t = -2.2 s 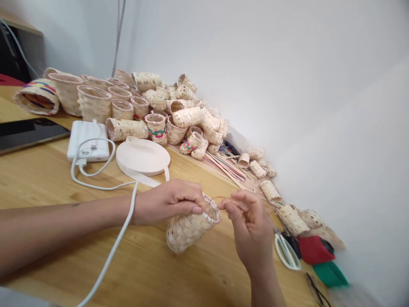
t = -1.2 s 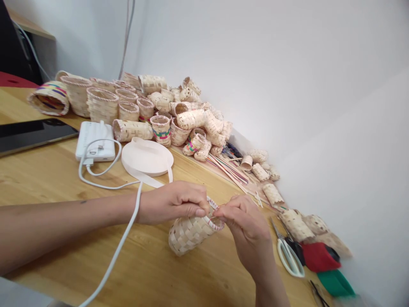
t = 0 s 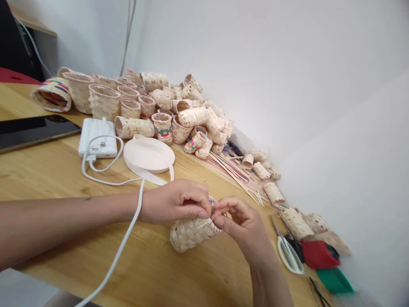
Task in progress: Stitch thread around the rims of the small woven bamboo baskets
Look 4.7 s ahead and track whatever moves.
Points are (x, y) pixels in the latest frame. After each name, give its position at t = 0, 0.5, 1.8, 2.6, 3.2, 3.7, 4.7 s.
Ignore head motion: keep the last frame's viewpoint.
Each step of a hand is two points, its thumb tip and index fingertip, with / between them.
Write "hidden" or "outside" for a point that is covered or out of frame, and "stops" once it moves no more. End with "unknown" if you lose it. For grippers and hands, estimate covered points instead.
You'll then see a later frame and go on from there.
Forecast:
small woven bamboo basket: (192, 229) (198, 223) (202, 181) (200, 205) (203, 210) (202, 213) (200, 213)
thin red thread: (212, 215) (213, 195) (203, 198) (226, 206) (221, 203) hidden hidden
left hand: (208, 214)/(207, 222) (207, 200)/(208, 203) (203, 188)/(197, 192) (202, 193)/(214, 184) (205, 200)/(212, 202) (207, 205)/(211, 212) (208, 201)/(209, 205)
right hand: (214, 216)/(212, 210) (217, 206)/(209, 203) (202, 203)/(200, 209) (238, 195)/(236, 190) (222, 205)/(218, 213) (223, 209)/(217, 217) (215, 212)/(211, 216)

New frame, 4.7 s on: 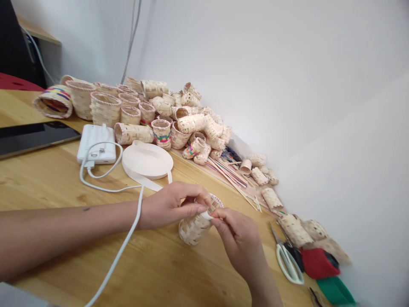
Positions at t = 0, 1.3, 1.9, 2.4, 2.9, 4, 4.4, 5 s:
small woven bamboo basket: (198, 221) (199, 218) (197, 219) (194, 231) (193, 232) (191, 238) (193, 236) (196, 214)
thin red thread: hidden hidden (217, 208) (215, 219) (210, 226) (209, 240) (212, 232) (213, 198)
left hand: (206, 208)/(207, 212) (206, 206)/(201, 216) (208, 205)/(205, 214) (205, 211)/(207, 216) (208, 216)/(203, 223) (209, 227)/(204, 234) (208, 219)/(202, 225) (202, 193)/(200, 199)
right hand: (213, 219)/(209, 223) (213, 214)/(209, 221) (217, 210)/(216, 197) (226, 209)/(220, 208) (221, 213)/(212, 212) (220, 217)/(209, 232) (217, 213)/(209, 218) (225, 197)/(218, 194)

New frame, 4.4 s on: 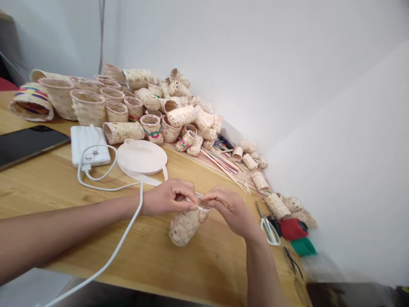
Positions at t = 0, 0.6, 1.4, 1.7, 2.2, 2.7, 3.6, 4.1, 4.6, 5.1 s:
small woven bamboo basket: (187, 222) (189, 203) (190, 174) (193, 177) (190, 181) (190, 180) (187, 189) (188, 195) (190, 201) (195, 200)
thin red thread: (203, 217) (202, 190) (198, 187) (197, 189) (198, 186) (194, 187) (196, 187) hidden hidden hidden
left hand: (199, 208)/(195, 212) (194, 186)/(192, 191) (189, 178)/(192, 180) (191, 184)/(193, 187) (190, 181)/(196, 181) (190, 181)/(196, 181) (193, 182)/(198, 178) unknown
right hand: (207, 201)/(200, 206) (213, 188)/(207, 186) (217, 182)/(213, 186) (198, 186)/(198, 188) (199, 188)/(199, 185) (193, 190)/(192, 194) (201, 194)/(198, 195) unknown

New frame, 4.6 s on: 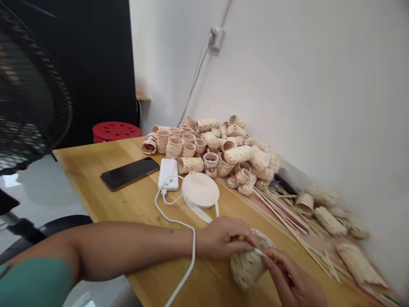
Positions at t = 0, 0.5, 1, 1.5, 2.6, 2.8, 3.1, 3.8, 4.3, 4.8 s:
small woven bamboo basket: (250, 261) (258, 263) (253, 268) (251, 274) (249, 276) (250, 278) (250, 279) (251, 281) (249, 280) (247, 272)
thin red thread: hidden hidden (274, 255) (274, 259) (274, 266) (274, 269) (274, 271) (276, 282) (277, 285) (263, 246)
left hand: (256, 251)/(257, 253) (257, 245)/(266, 246) (257, 247)/(260, 252) (260, 255)/(257, 261) (262, 262)/(260, 266) (262, 263)/(260, 269) (263, 265)/(260, 271) (267, 271)/(261, 276) (264, 270)/(261, 274) (258, 248)/(257, 253)
right hand: (267, 262)/(263, 260) (272, 257)/(267, 265) (282, 256)/(279, 238) (286, 258)/(278, 255) (284, 263)/(270, 257) (282, 263)/(267, 260) (282, 265)/(267, 264) (278, 268)/(264, 272) (274, 262)/(267, 255) (265, 253)/(258, 253)

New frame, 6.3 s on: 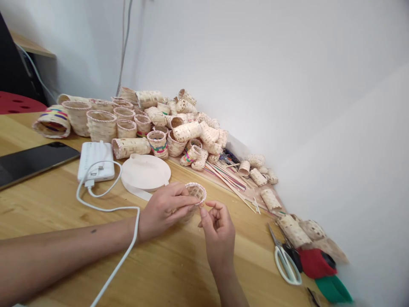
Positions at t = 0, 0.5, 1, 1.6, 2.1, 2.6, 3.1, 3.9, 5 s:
small woven bamboo basket: (192, 201) (192, 205) (187, 229) (176, 265) (174, 270) (174, 270) (172, 278) (185, 296) (185, 296)
thin red thread: (201, 209) (199, 209) (211, 222) (211, 220) (204, 217) (202, 216) (204, 220) (197, 219) (195, 230)
left hand: (195, 204)/(201, 204) (195, 205)/(200, 204) (196, 208)/(201, 204) (199, 229)/(198, 234) (200, 228)/(187, 235) (197, 227)/(187, 232) (199, 232)/(186, 238) (200, 225)/(199, 229) (202, 226)/(195, 235)
right hand: (203, 209)/(204, 206) (198, 214)/(195, 218) (219, 210)/(216, 205) (230, 201)/(228, 197) (219, 201)/(217, 203) (218, 201)/(216, 204) (222, 200)/(220, 203) (202, 211)/(201, 203) (201, 212)/(206, 217)

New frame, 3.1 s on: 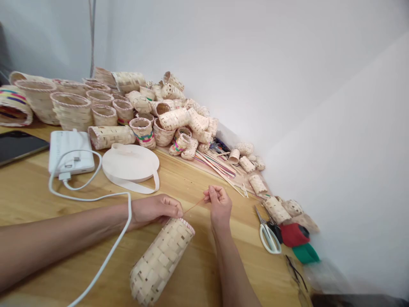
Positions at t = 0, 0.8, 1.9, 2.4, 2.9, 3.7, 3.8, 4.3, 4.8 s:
small woven bamboo basket: (161, 260) (174, 275) (174, 275) (174, 275) (186, 208) (183, 204) stops
thin red thread: (194, 206) (186, 205) (184, 216) (193, 212) (207, 194) (197, 210) (198, 211) hidden hidden
left hand: (188, 216)/(175, 223) (188, 209)/(188, 214) (191, 211)/(184, 220) (191, 217)/(180, 228) (186, 204)/(186, 209) (184, 202)/(187, 204) (184, 202)/(184, 206) (183, 203)/(188, 207) (186, 200)/(188, 205)
right hand: (212, 186)/(210, 189) (191, 197)/(190, 190) (190, 198)/(195, 202) (208, 188)/(209, 193) (220, 191)/(221, 191) (196, 207)/(195, 210) (196, 206)/(195, 210) (197, 202)/(195, 205) (195, 204)/(193, 209)

